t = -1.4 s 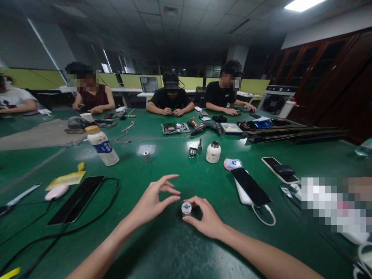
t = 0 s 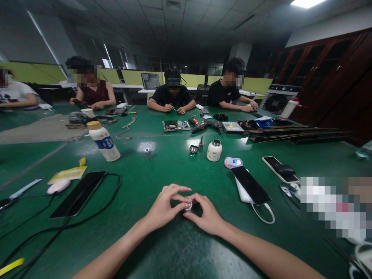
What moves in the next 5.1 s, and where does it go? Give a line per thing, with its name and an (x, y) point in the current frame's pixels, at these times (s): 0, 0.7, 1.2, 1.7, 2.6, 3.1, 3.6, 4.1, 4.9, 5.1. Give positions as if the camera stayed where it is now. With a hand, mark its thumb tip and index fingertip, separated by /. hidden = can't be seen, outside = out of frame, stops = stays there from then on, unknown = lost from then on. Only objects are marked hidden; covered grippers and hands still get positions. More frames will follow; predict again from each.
left hand: (190, 205)/(191, 191) (189, 205)/(190, 189) (183, 199)/(184, 177) (174, 188)/(173, 177) (188, 204)/(192, 190) (190, 204)/(192, 189) (171, 189)/(171, 178) (187, 200)/(187, 186) (187, 203)/(189, 191) (186, 199)/(186, 193)

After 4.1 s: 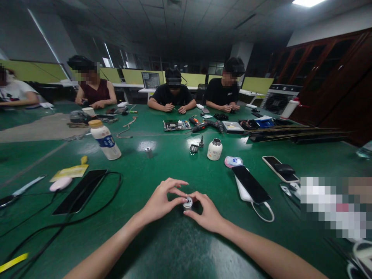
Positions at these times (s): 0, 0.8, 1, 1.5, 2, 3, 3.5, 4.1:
left hand: (187, 199)/(188, 184) (188, 201)/(190, 189) (186, 197)/(186, 192) (173, 191)/(173, 178) (188, 201)/(189, 187) (175, 184)/(173, 172) (186, 196)/(184, 183) (189, 203)/(192, 190)

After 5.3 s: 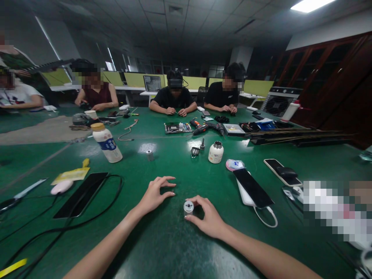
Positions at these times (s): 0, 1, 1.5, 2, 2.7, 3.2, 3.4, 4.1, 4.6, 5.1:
left hand: (175, 194)/(175, 181) (188, 203)/(188, 188) (179, 188)/(177, 181) (176, 189)/(174, 182) (189, 207)/(196, 196) (191, 208)/(193, 194) (191, 206)/(191, 191) (195, 212)/(193, 203) (196, 213)/(195, 201) (196, 213)/(195, 204)
right hand: (186, 219)/(186, 205) (186, 218)/(187, 206) (186, 218)/(186, 205) (187, 218)/(186, 204) (186, 218)/(188, 206) (186, 217)/(188, 206) (186, 217)/(188, 206) (195, 203)/(189, 202) (202, 195)/(197, 184) (191, 204)/(191, 205)

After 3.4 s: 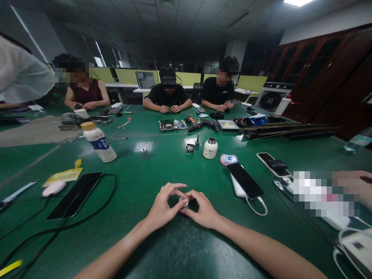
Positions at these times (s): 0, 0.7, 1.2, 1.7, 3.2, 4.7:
left hand: (186, 200)/(186, 186) (190, 206)/(188, 198) (191, 206)/(190, 195) (192, 207)/(190, 199) (187, 205)/(190, 193) (188, 205)/(190, 194)
right hand: (182, 211)/(183, 201) (190, 197)/(184, 197) (196, 190)/(192, 179) (186, 198)/(186, 199) stops

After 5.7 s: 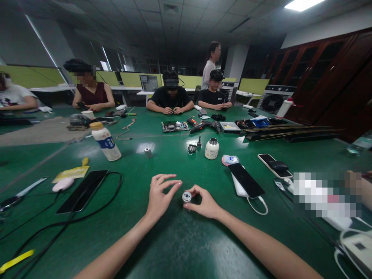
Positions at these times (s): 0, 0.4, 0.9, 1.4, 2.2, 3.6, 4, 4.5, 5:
left hand: (179, 185)/(180, 184) (176, 185)/(177, 184) (188, 194)/(190, 195) (188, 196)/(189, 188) (187, 196)/(190, 186) (189, 199)/(187, 187) (189, 198)/(187, 188) (173, 186)/(172, 176) (186, 197)/(187, 186)
right hand: (184, 208)/(186, 197) (184, 208)/(186, 197) (184, 208)/(187, 199) (184, 207)/(186, 200) (182, 210)/(186, 201) (193, 198)/(195, 168) (183, 215)/(195, 172) (182, 213)/(195, 174) (181, 212)/(181, 203)

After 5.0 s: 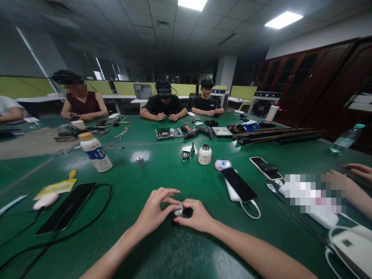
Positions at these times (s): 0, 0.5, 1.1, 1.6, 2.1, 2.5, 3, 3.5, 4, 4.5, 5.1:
left hand: (179, 206)/(180, 194) (179, 208)/(182, 196) (175, 201)/(174, 185) (167, 196)/(166, 187) (178, 206)/(180, 196) (177, 208)/(181, 190) (175, 202)/(175, 197) (169, 198)/(168, 192) (179, 208)/(181, 197) (180, 207)/(181, 193) (179, 210)/(182, 191)

